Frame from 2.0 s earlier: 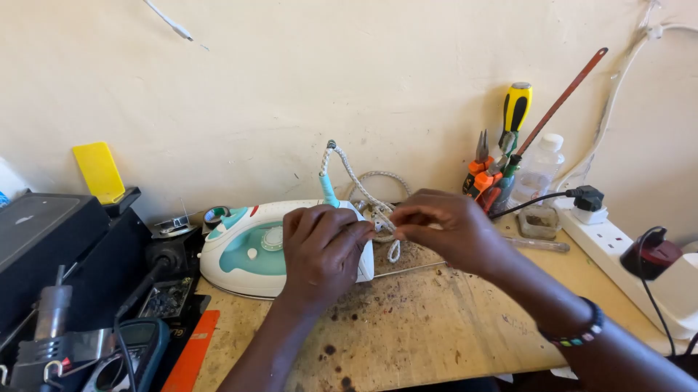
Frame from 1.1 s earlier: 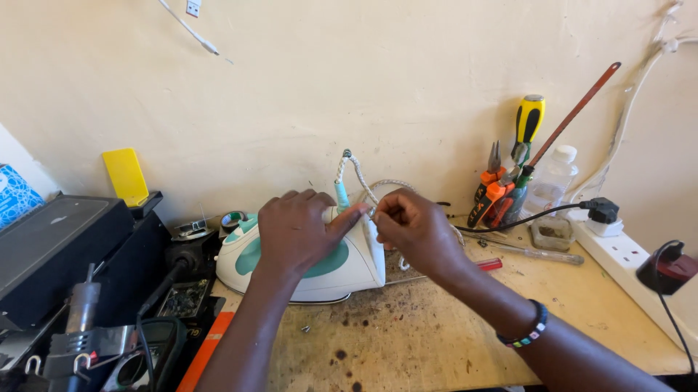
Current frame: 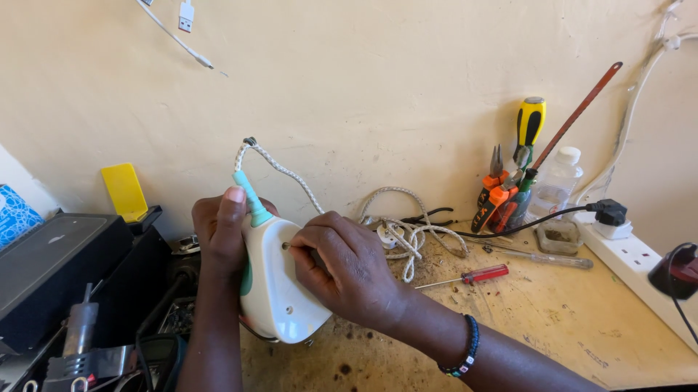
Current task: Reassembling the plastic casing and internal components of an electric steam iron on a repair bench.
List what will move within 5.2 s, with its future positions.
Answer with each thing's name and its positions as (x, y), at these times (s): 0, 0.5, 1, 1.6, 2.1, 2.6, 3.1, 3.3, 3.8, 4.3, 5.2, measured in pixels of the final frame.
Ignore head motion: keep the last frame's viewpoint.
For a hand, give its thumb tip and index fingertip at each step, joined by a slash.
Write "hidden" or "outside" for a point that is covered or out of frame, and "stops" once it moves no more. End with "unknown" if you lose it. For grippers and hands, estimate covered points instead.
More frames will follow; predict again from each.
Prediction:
white and teal steam iron: (273, 274) (273, 275) (282, 270) (299, 269) (305, 267) (306, 262) (305, 261) (305, 260) (308, 260) (312, 261) (315, 259)
long red-handled screwdriver: (454, 281) (454, 281) (454, 281) (452, 281) (459, 224) (438, 213) (435, 214) (434, 213) (436, 213) (446, 213) (450, 214)
small metal screw: (287, 246) (287, 247) (298, 244) (309, 241) (323, 241) (333, 233) (332, 232) (332, 231) (335, 230) (356, 233) (365, 232)
left hand: (239, 190)/(273, 218) (239, 189)/(273, 221) (244, 186)/(270, 230) (258, 193)/(288, 217) (273, 194)/(281, 240) (277, 191)/(280, 239) (276, 189)/(281, 237) (276, 188)/(283, 236) (280, 188)/(286, 235) (313, 192)/(308, 234) (338, 195)/(322, 223)
right hand: (295, 245)/(296, 238) (297, 248)/(292, 240) (306, 246)/(291, 245) (479, 273)/(458, 261) (482, 225)/(481, 210) (475, 204)/(489, 192) (472, 207)/(485, 198) (471, 208)/(485, 197) (469, 205)/(485, 197) (479, 204)/(483, 187) (476, 196)/(461, 186)

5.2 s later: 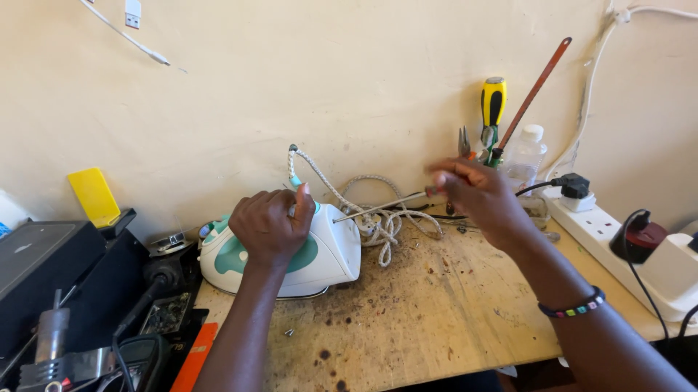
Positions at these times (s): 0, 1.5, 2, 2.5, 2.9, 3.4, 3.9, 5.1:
right hand: (438, 178)/(426, 170) (435, 169)/(425, 171) (439, 171)/(429, 185) (433, 186)/(424, 190) (438, 183)/(439, 200) (440, 201)/(429, 197) (439, 199)/(430, 187) (436, 177)/(430, 195)

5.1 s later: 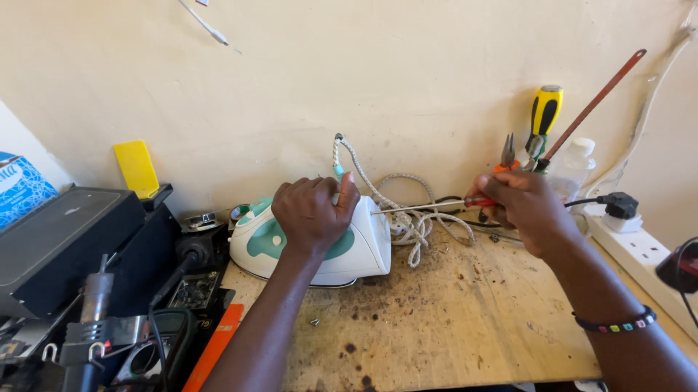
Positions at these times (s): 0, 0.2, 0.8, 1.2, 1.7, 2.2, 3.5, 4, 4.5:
white and teal steam iron: (313, 242) (312, 242) (312, 242) (313, 243) (308, 252) (271, 257) (292, 246) (305, 237) (312, 235)
long red-handled screwdriver: (449, 203) (449, 198) (450, 202) (450, 202) (535, 201) (484, 246) (498, 264) (478, 256) (436, 239)
left hand: (347, 175)/(330, 207) (350, 177)/(332, 204) (362, 177)/(333, 205) (361, 180)/(337, 196) (307, 167)/(300, 207) (258, 162)/(276, 192) (270, 158)/(288, 188) (287, 154)/(295, 194) (304, 149)/(292, 205)
right hand: (481, 182)/(472, 200) (478, 196)/(470, 195) (481, 185)/(470, 187) (484, 183)/(470, 196) (550, 139)/(532, 139) (451, 256)/(439, 245) (463, 286)/(449, 278) (439, 261)/(429, 254) (383, 235)/(376, 235)

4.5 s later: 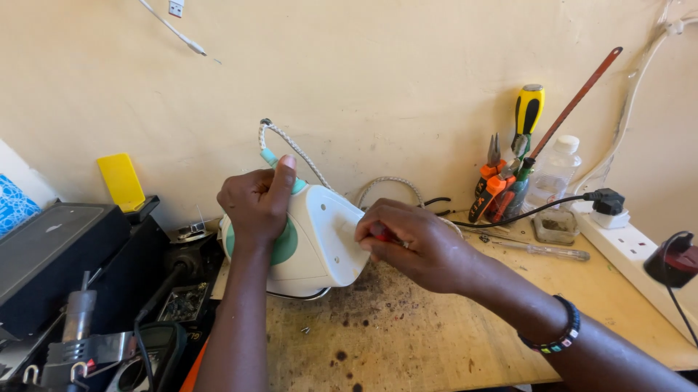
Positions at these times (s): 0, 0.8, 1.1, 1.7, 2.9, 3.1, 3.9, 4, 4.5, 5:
white and teal steam iron: (298, 242) (302, 238) (302, 239) (308, 239) (313, 246) stops
long red-handled screwdriver: (420, 242) (420, 246) (418, 248) (430, 217) (455, 224) stops
small metal screw: hidden (358, 250) (359, 249) (366, 251) (383, 258) stops
left hand: (285, 156)/(276, 212) (301, 154)/(293, 207) (302, 155)/(294, 208) (309, 161)/(299, 209) (356, 190)/(330, 194) (356, 190)/(330, 194) (354, 188)/(330, 193) (354, 189)/(330, 193) (354, 190)/(330, 193) (381, 233)/(380, 228)
right hand: (367, 239)/(360, 240) (364, 247)/(367, 244) (362, 248)/(365, 244) (386, 220)/(379, 210) (487, 187)/(490, 192) (486, 187)/(489, 192) (493, 188)/(497, 192) (492, 189)/(496, 192) (491, 190)/(495, 194) (487, 194)/(494, 201)

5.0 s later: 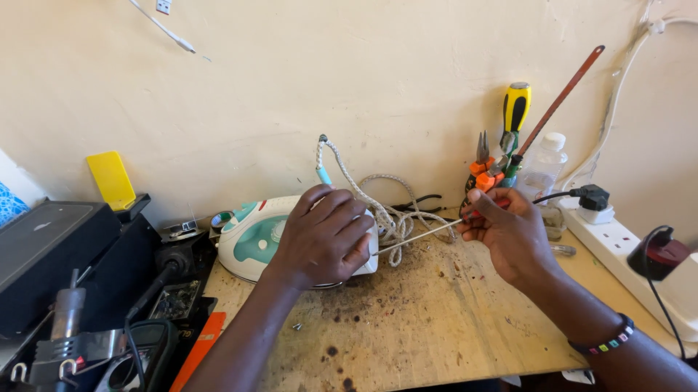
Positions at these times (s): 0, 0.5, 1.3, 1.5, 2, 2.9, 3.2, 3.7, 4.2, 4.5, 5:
long red-handled screwdriver: (447, 225) (447, 226) (443, 218) (441, 215) (440, 216) (438, 226) (442, 232) (442, 240) (440, 231) (442, 239) (440, 229)
left hand: (370, 229)/(369, 225) (366, 249)/(374, 248) (376, 255)/(367, 230) (376, 258)/(366, 230) (375, 259)/(363, 232) (276, 181)/(285, 216) (275, 183)/(285, 217) (276, 183)/(279, 216) (273, 183)/(284, 214) stops
right hand: (475, 191)/(482, 197) (476, 192)/(485, 199) (470, 198)/(482, 197) (467, 206)/(477, 198) (472, 199)/(468, 190) (458, 229)/(454, 206) (470, 207)/(465, 209) (466, 223)/(454, 233) (466, 230)/(452, 219) (473, 222)/(454, 219) (462, 225)/(450, 214)

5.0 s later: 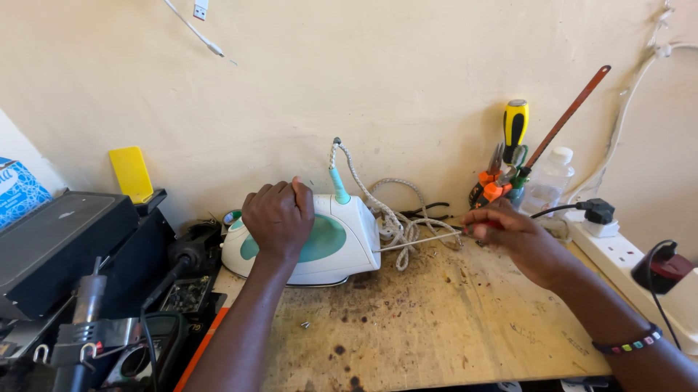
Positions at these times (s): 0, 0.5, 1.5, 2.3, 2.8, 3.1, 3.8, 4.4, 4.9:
long red-handled screwdriver: (449, 234) (451, 236) (449, 248) (449, 245) (451, 249) (449, 244) (446, 246) (450, 239) (450, 248)
right hand: (472, 232)/(459, 221) (479, 228)/(467, 222) (474, 226)/(467, 241) (475, 222)/(468, 245) (476, 242)/(460, 239) (479, 248)/(473, 243) (462, 252)/(454, 241) (461, 242)/(458, 231) (471, 267)/(468, 248)

